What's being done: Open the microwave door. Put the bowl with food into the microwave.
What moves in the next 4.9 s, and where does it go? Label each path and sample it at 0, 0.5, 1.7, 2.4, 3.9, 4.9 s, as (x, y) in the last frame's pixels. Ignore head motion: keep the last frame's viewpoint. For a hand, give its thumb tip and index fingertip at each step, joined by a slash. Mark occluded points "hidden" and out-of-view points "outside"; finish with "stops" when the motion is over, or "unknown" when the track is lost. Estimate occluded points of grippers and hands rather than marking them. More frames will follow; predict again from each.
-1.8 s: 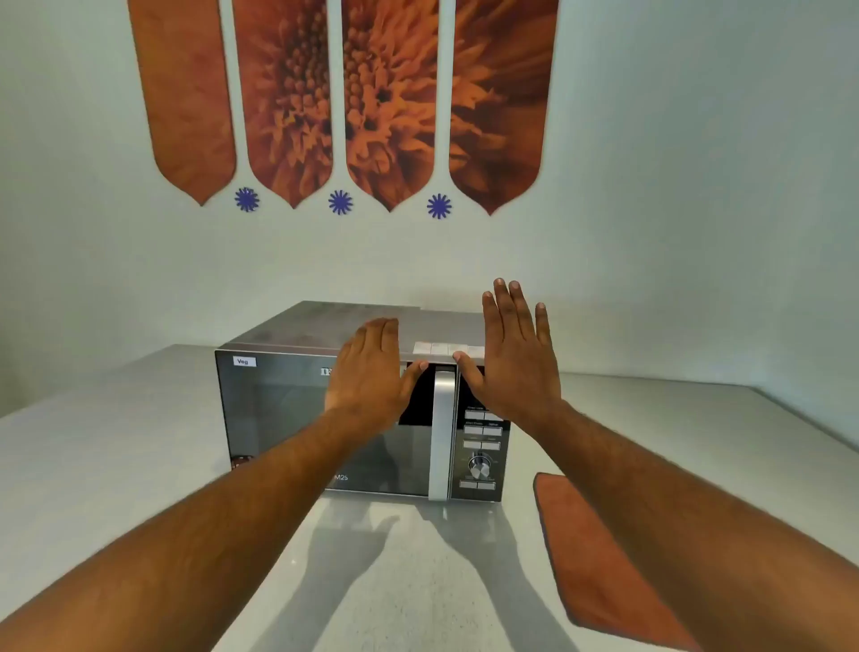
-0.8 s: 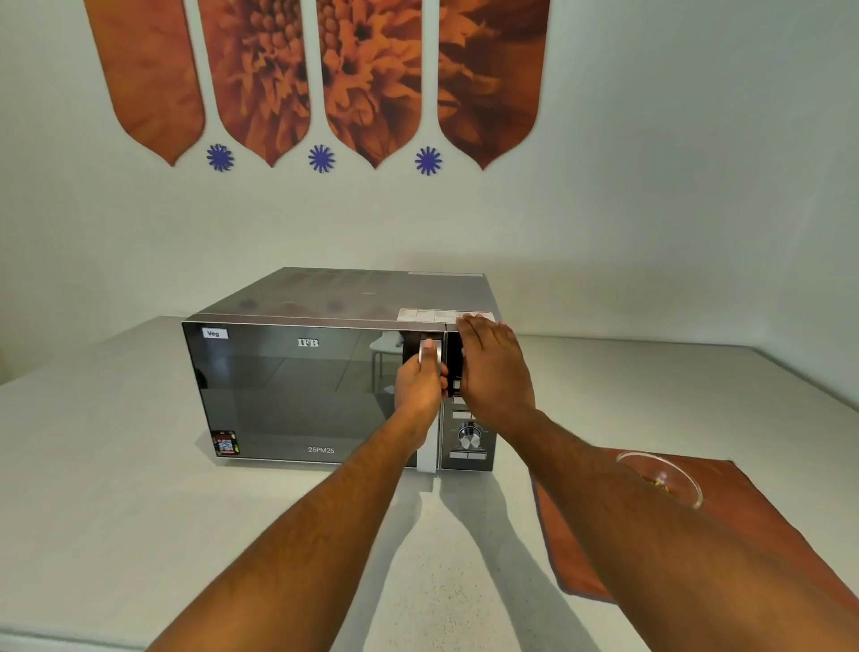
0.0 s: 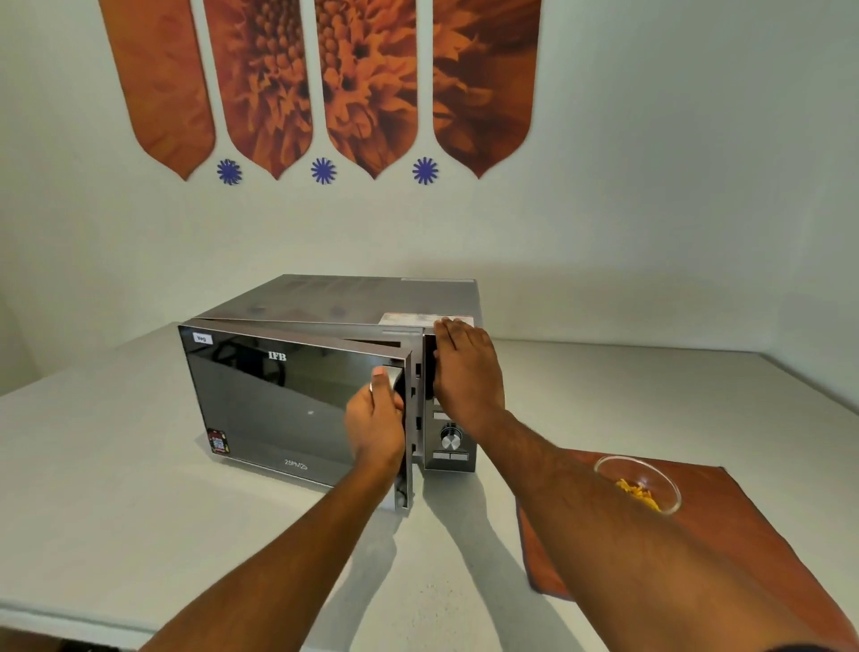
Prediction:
microwave door: (295, 410) (252, 447) (68, 474) (92, 462) stops
glass bowl with orange food: (636, 489) (636, 489) (636, 489) (636, 489) (635, 494) (586, 485)
left hand: (378, 371)/(397, 401) (270, 448)/(279, 473) outside (25, 494)/outside (598, 458)/(597, 456) (546, 448)/(563, 442)
right hand: (432, 359)/(441, 317) (427, 365)/(442, 325) (438, 372)/(447, 331) (432, 387)/(449, 327) (664, 460)/(642, 457) (608, 458)/(590, 446)

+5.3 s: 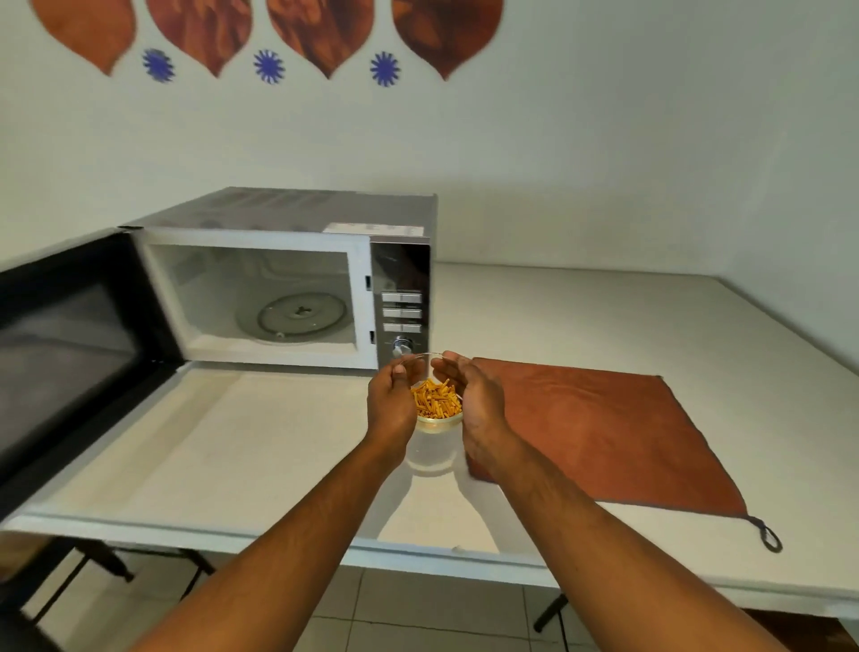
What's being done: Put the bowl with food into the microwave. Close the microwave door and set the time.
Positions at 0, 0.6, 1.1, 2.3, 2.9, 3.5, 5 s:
microwave door: (56, 360) (56, 360) (56, 360) (56, 360) (56, 360) (56, 360) (81, 399)
glass bowl with orange food: (434, 397) (288, 368) (270, 324) (291, 295) stops
left hand: (394, 364)/(418, 356) (252, 341)/(276, 334) (244, 296)/(261, 299) (271, 291)/(284, 284) (268, 292)/(272, 288) (252, 307)/(248, 299) (84, 367)/outside
right hand: (463, 364)/(440, 357) (319, 339)/(299, 335) (295, 302)/(286, 300) (312, 285)/(306, 279) (312, 287)/(303, 286) (310, 299)/(313, 298) (404, 277)/(404, 238)

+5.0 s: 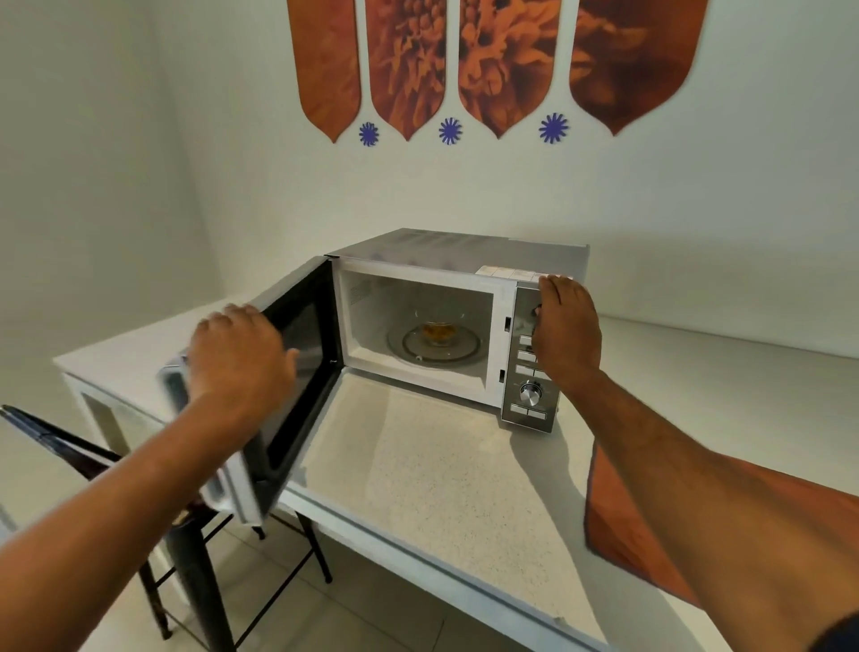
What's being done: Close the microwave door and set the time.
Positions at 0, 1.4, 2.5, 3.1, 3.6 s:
microwave door: (278, 379) (400, 334) (398, 329) (398, 327) (390, 325)
left hand: (292, 356)/(234, 324) (487, 284)/(492, 280) (490, 334)/(505, 358) (495, 327)/(510, 353) (479, 272)/(475, 257)
right hand: (545, 323)/(550, 284) (545, 319)/(547, 281) (546, 315)/(547, 277) (548, 318)/(550, 273) (539, 302)/(547, 268)

